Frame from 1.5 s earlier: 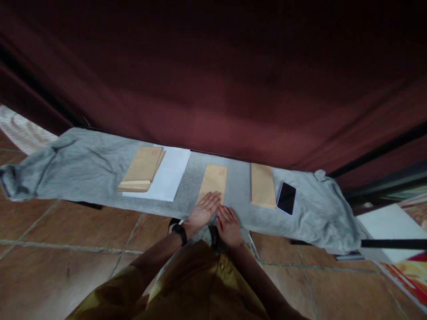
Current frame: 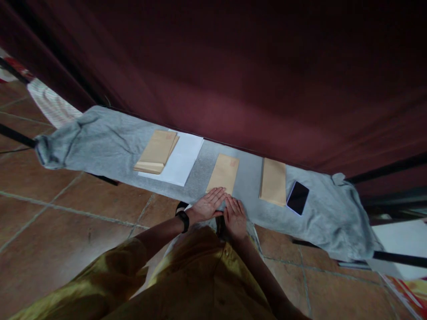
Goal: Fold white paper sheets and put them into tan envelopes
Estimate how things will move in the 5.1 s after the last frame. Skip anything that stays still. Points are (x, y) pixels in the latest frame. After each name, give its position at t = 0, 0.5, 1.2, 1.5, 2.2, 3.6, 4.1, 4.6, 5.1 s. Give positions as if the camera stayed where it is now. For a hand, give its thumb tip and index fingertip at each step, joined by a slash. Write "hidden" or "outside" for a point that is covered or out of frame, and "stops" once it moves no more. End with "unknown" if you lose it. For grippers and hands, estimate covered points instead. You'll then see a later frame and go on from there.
left hand: (223, 215)/(226, 196) (217, 208)/(218, 189) (233, 191)/(235, 178) (233, 188)/(236, 176) (234, 182)/(237, 172) (237, 181)/(238, 170) (228, 197)/(231, 186) (221, 211)/(228, 197) (219, 213)/(225, 195)

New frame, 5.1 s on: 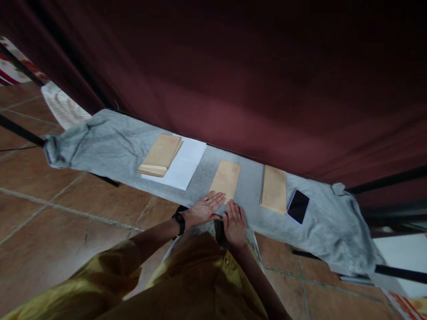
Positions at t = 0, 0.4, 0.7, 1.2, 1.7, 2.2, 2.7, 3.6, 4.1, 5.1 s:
tan envelope: (225, 181) (225, 182) (225, 182) (225, 180) (225, 180) (224, 181) (225, 181) (225, 180) (226, 180) (242, 185)
left hand: (220, 218)/(226, 201) (213, 215)/(218, 197) (213, 214)/(218, 197) (212, 213)/(220, 200) (212, 212)/(220, 200) (212, 212)/(220, 200) (212, 213)/(220, 201) (213, 212)/(220, 200) (212, 198)/(215, 187) (230, 196)/(224, 187)
right hand: (226, 215)/(227, 203) (228, 216)/(230, 204) (228, 215)/(230, 204) (222, 212)/(222, 200) (228, 193)/(229, 183) (231, 179)/(234, 171) (230, 186)/(233, 178) (226, 206)/(227, 195) (221, 210)/(221, 199) (235, 202)/(234, 205)

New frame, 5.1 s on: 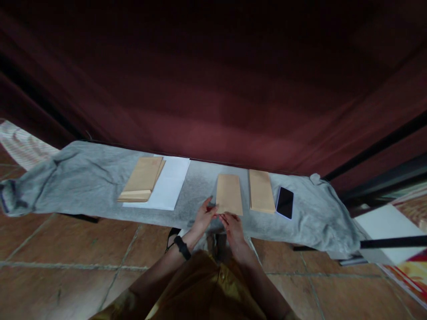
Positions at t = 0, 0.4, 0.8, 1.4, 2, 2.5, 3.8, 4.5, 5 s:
left hand: (219, 207)/(213, 199) (209, 210)/(210, 201) (221, 225)/(225, 215) (222, 232)/(228, 218) (222, 232)/(228, 218) (219, 229)/(223, 218) (231, 198)/(231, 187) (233, 194)/(233, 184) (230, 202)/(233, 193)
right hand: (224, 212)/(224, 216) (223, 216)/(218, 220) (222, 204)/(218, 195) (220, 186)/(218, 177) (217, 196)/(214, 186) (216, 205)/(211, 195) (220, 229)/(217, 216) stops

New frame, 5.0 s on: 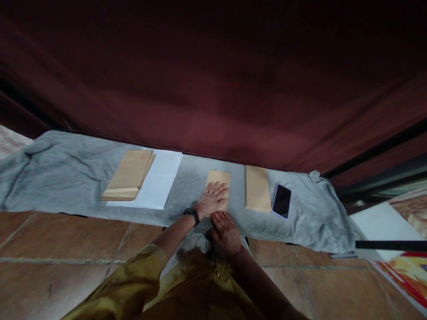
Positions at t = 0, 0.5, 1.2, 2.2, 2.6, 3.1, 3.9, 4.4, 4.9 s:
left hand: (225, 200)/(229, 191) (222, 205)/(226, 195) (212, 220)/(218, 209) (204, 214)/(207, 207) (203, 210)/(203, 210) (212, 214)/(206, 212) (212, 207)/(212, 197) (225, 202)/(227, 190) (226, 202)/(229, 191)
right hand: (213, 230)/(210, 216) (216, 229)/(210, 220) (221, 232)/(215, 219) (227, 232)/(222, 219) (228, 230)/(221, 219) (224, 225)/(220, 227) (222, 220)/(219, 224) (222, 225)/(218, 227) (222, 234)/(216, 220)

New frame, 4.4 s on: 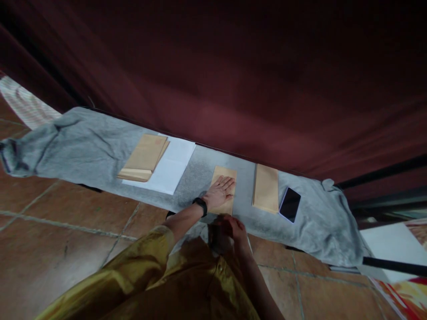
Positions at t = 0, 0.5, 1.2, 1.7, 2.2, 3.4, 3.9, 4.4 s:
tan envelope: (222, 189) (222, 189) (221, 190) (222, 188) hidden (268, 190) (268, 190) hidden
left hand: (232, 196)/(235, 185) (233, 196)/(237, 186) (233, 195)/(238, 186) (221, 216)/(227, 205) unknown
right hand: (228, 217)/(223, 219) (226, 226)/(222, 212) (228, 226)/(222, 211) (228, 225)/(224, 212) (228, 218)/(225, 220) (265, 207)/(261, 210) (257, 211)/(256, 212) unknown

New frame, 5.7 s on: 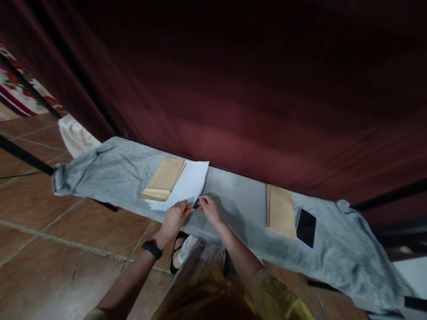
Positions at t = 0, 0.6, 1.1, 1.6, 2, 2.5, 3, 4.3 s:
white paper sheet: (187, 185) (187, 187) (235, 211) (232, 210) stops
left hand: (191, 210)/(188, 213) (199, 211)/(198, 213) (209, 213)/(213, 209) (196, 205)/(200, 201) (233, 222)/(238, 211) (220, 212)/(218, 200) (226, 213)/(228, 201) (227, 188)/(226, 179)
right hand: (199, 198)/(197, 200) (205, 193)/(202, 199) (252, 222)/(249, 224) (251, 225)/(249, 220) (237, 219)/(237, 208) (239, 218)/(244, 207) (240, 217)/(243, 205) (244, 191)/(250, 185)

